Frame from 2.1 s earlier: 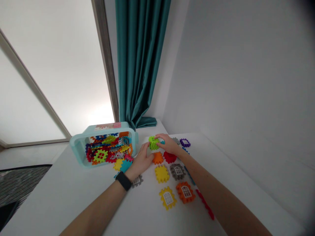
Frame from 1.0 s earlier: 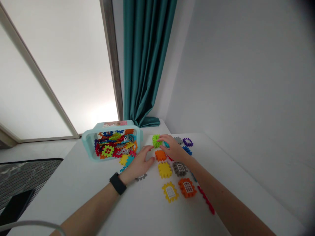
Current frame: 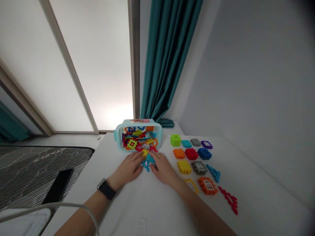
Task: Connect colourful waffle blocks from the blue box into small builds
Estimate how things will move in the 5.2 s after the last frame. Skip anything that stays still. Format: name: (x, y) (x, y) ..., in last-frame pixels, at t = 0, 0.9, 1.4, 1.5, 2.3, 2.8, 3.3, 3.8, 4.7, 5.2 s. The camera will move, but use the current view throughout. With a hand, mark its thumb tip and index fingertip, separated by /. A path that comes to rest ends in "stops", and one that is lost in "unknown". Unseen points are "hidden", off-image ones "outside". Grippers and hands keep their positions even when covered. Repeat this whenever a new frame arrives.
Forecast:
solid yellow waffle block: (145, 153) (140, 165) (137, 164) (136, 163) (146, 162) (148, 167) (149, 165) (146, 161) stops
left hand: (141, 168)/(146, 159) (141, 171)/(139, 169) (138, 171)/(139, 162) (137, 170)/(139, 161) (145, 170)/(145, 161) (143, 172)/(145, 162) (146, 172)/(145, 160) (143, 168)/(143, 156) stops
right hand: (152, 165)/(148, 154) (149, 173)/(148, 168) (151, 170)/(149, 171) (151, 170)/(148, 169) (152, 165)/(149, 167) (152, 163)/(153, 169) (153, 162)/(151, 164) (153, 167)/(149, 156) stops

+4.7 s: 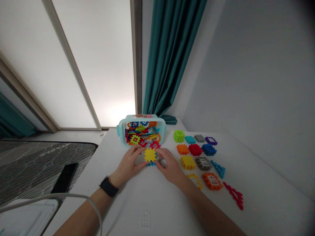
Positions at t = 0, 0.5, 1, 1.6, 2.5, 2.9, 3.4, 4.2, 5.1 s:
solid yellow waffle block: (150, 155) (150, 155) (150, 155) (153, 158) (153, 158) (151, 158) (149, 156) (171, 158) (191, 160)
left hand: (147, 162)/(148, 150) (147, 162)/(148, 150) (147, 163)/(148, 150) (146, 162)/(150, 154) (145, 158)/(147, 156) (151, 167)/(149, 152) (149, 163)/(147, 153) (169, 167)/(168, 155) (183, 165)/(185, 159)
right hand: (157, 161)/(154, 150) (157, 161)/(153, 150) (157, 162)/(153, 150) (154, 160)/(152, 149) (155, 157)/(157, 153) (155, 156)/(158, 158) (157, 164)/(153, 159) (175, 165)/(171, 155) (195, 166)/(188, 159)

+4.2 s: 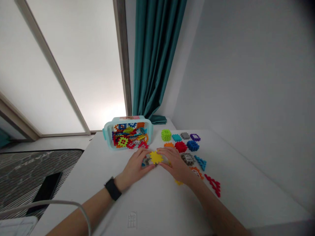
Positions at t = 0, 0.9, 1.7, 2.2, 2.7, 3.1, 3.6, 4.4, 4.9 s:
solid yellow waffle block: (156, 157) (175, 157) (173, 158) stops
grey block with white window: hidden hidden hidden hidden hidden hidden (134, 146) (134, 157) (133, 160)
left hand: (154, 166)/(154, 154) (169, 163)/(170, 157) (168, 161)/(169, 157) (147, 155)/(147, 156) (129, 161)/(133, 159) (124, 158)/(128, 157) (124, 158)/(128, 152) (129, 155)/(130, 159) (129, 155)/(129, 153)
right hand: (161, 163)/(156, 155) (180, 163)/(174, 157) (180, 161)/(177, 157) (162, 154)/(159, 152) (142, 160)/(139, 159) (140, 154)/(136, 151) (139, 152)/(133, 148) (137, 158)/(140, 156) (139, 164)/(134, 163)

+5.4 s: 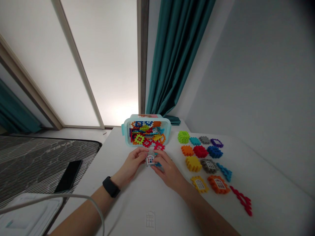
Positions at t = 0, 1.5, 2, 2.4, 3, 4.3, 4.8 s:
left hand: (149, 154)/(148, 152) (153, 165)/(153, 151) (152, 165)/(153, 150) (152, 165)/(154, 150) (153, 166)/(154, 151) (150, 155)/(153, 162) (150, 155)/(152, 157)
right hand: (154, 166)/(152, 164) (157, 159)/(158, 150) (157, 159)/(158, 150) (155, 161)/(156, 151) (156, 159)/(157, 150) (160, 154)/(158, 165) (159, 154)/(157, 162)

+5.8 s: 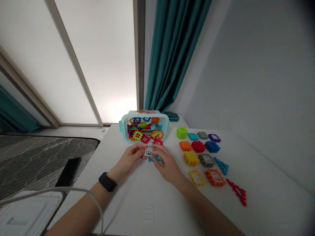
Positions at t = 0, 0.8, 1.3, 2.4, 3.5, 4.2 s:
grey block with white window: (149, 152) (150, 152) (155, 154) (207, 158) stops
left hand: (146, 150)/(147, 149) (149, 159)/(149, 148) (155, 161)/(153, 151) (198, 163)/(202, 159) (196, 160)/(201, 156) (187, 160)/(191, 156)
right hand: (154, 159)/(150, 156) (154, 159)/(152, 150) (160, 160)/(156, 153) (216, 165)/(210, 157) (216, 165)/(210, 161) (205, 159)/(199, 156)

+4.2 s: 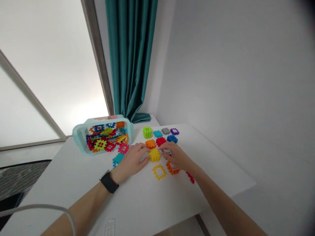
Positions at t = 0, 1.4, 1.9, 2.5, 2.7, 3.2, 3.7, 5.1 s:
blue openwork waffle block: (116, 165) (112, 166) (106, 167) (102, 169) stops
left hand: (147, 158)/(150, 154) (113, 171)/(115, 162) (112, 169)/(114, 162) (111, 170)/(113, 167) (111, 168)/(116, 165) (117, 172)/(115, 157) (113, 172)/(112, 156) (113, 170)/(112, 157)
right hand: (163, 154)/(158, 152) (123, 172)/(117, 162) (124, 172)/(115, 167) (120, 166)/(119, 155) (118, 162)/(122, 157) (120, 160)/(125, 162) (122, 168)/(119, 155) (124, 166)/(121, 158)

